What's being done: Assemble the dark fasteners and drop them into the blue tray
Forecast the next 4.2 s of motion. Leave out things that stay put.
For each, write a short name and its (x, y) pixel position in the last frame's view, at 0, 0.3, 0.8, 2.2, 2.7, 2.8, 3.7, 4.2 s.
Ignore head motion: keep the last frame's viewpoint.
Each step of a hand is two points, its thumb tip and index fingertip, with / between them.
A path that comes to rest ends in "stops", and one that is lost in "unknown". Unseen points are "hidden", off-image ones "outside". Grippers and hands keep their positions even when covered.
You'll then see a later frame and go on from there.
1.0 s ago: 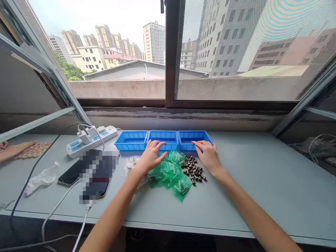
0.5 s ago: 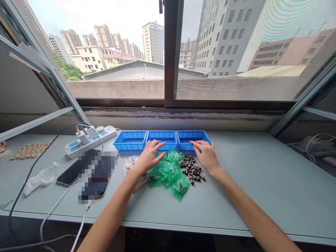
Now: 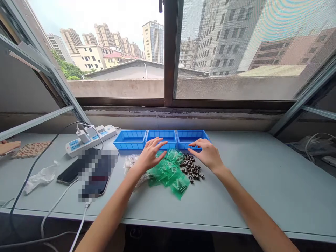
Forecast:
dark metal fastener: hidden hidden (186, 150) (185, 146) (191, 142) (188, 145) (183, 150) (180, 152)
left hand: (165, 152)/(167, 144) (182, 161)/(184, 157) (179, 159)/(177, 156) (178, 149)/(176, 146) (173, 146)/(174, 145) (173, 146)/(173, 145) (179, 153)/(177, 150) (180, 154)/(177, 152)
right hand: (189, 148)/(188, 148) (188, 156)/(186, 155) (185, 149)/(183, 148) (185, 143)/(182, 146) (191, 140)/(190, 136) (187, 146)/(185, 145) (183, 148)/(182, 150) (180, 149)/(179, 149)

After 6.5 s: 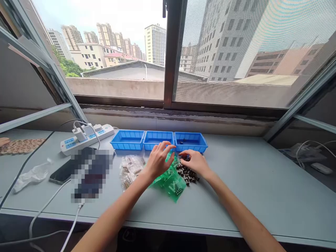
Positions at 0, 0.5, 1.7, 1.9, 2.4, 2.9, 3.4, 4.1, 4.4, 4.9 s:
dark metal fastener: hidden (179, 157) (181, 154) (178, 154) (178, 153) (177, 153) (177, 153) (189, 143) hidden hidden
left hand: (172, 152)/(175, 148) (173, 153)/(175, 150) (176, 157)/(177, 153) (179, 158)/(177, 152) (178, 158)/(178, 154) (176, 153)/(177, 152) (177, 153)/(175, 152) (173, 150)/(174, 148) stops
right hand: (182, 160)/(177, 157) (182, 158)/(177, 156) (180, 152)/(182, 150) (177, 154)/(178, 148) (178, 153)/(175, 148) (176, 155)/(173, 150) (177, 153)/(176, 150) (189, 143)/(188, 143) (182, 158)/(183, 156) (183, 159)/(182, 155)

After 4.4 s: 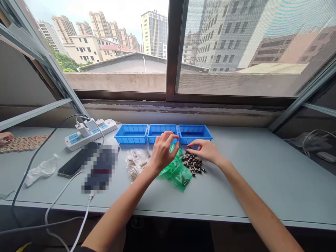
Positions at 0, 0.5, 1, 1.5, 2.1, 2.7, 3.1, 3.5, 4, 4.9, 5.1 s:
dark metal fastener: hidden hidden (188, 144) (188, 141) (183, 146) (182, 145) (189, 138) (194, 136) hidden hidden hidden
left hand: (177, 141)/(179, 140) (177, 142)/(179, 141) (179, 145)/(180, 144) (178, 143)/(177, 140) (184, 148)/(183, 145) (182, 147)/(181, 145) (178, 145)/(176, 147) (180, 147)/(177, 146) (176, 146)/(174, 149) (177, 145)/(178, 147) (178, 147)/(181, 146)
right hand: (187, 150)/(187, 148) (187, 151)/(186, 147) (186, 144)/(186, 140) (189, 138)/(188, 133) (183, 144)/(182, 138) (182, 142)/(177, 141) (191, 135)/(185, 137) (192, 135)/(192, 138) (187, 144)/(189, 149) (185, 149)/(183, 152) (185, 151)/(182, 154)

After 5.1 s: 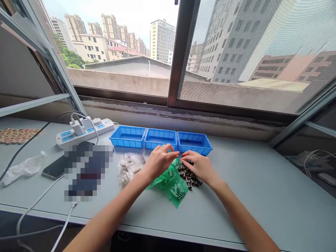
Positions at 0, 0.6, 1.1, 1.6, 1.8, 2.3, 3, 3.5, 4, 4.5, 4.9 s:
dark metal fastener: hidden hidden (179, 163) (180, 156) (178, 156) (180, 152) (180, 153) (190, 147) (189, 145) hidden hidden
left hand: (177, 156)/(179, 155) (177, 165)/(178, 165) (177, 165)/(176, 167) (180, 161)/(176, 158) (179, 157)/(177, 157) (179, 152)/(180, 152) (178, 157)/(175, 155) (177, 156)/(174, 157) (177, 159)/(173, 159) (175, 158)/(172, 159) (180, 153)/(176, 155)
right hand: (183, 161)/(180, 163) (183, 164)/(178, 161) (180, 163)/(176, 158) (180, 156)/(179, 148) (179, 155)/(179, 149) (181, 153)/(175, 152) (180, 152)/(179, 152) (189, 147)/(188, 146) (190, 147)/(188, 142) (184, 153)/(185, 157) (183, 162)/(185, 159)

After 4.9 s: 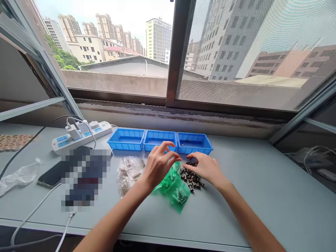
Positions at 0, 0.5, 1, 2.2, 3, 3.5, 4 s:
dark metal fastener: hidden hidden (182, 161) (182, 156) (189, 152) (190, 142) hidden
left hand: (180, 156)/(176, 159) (180, 158)/(181, 155) (180, 159)/(180, 159) (181, 159)/(182, 156) (181, 159)/(178, 160) (181, 159)/(178, 160) (184, 163)/(176, 163)
right hand: (183, 164)/(186, 161) (183, 164)/(182, 164) (184, 161)/(182, 163) (182, 160)/(178, 154) (189, 150)/(187, 150) (195, 146)/(192, 143) (193, 162)/(192, 162)

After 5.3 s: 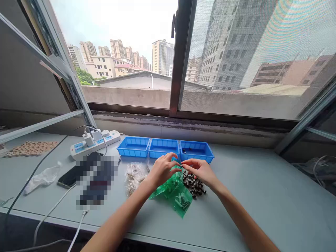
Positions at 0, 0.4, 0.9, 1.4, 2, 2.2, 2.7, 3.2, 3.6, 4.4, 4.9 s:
dark metal fastener: (181, 165) (182, 163) (181, 162) (182, 161) (182, 161) (182, 160) (199, 151) (196, 152) hidden hidden hidden
left hand: (180, 169)/(178, 167) (183, 165)/(180, 163) (181, 164)/(180, 162) (183, 165)/(182, 162) (182, 164)/(181, 162) (185, 165)/(182, 161) (179, 160)/(178, 162) (179, 161)/(175, 164) (179, 162)/(177, 165) (178, 170)/(176, 173) (178, 172)/(176, 172)
right hand: (182, 165)/(180, 166) (182, 166)/(180, 163) (182, 164)/(181, 160) (183, 163)/(181, 159) (182, 163)/(181, 158) (183, 161)/(180, 159) (198, 149)/(199, 152) (197, 151)/(195, 151) (192, 167)/(188, 167) (184, 169)/(184, 173) (183, 169)/(182, 172)

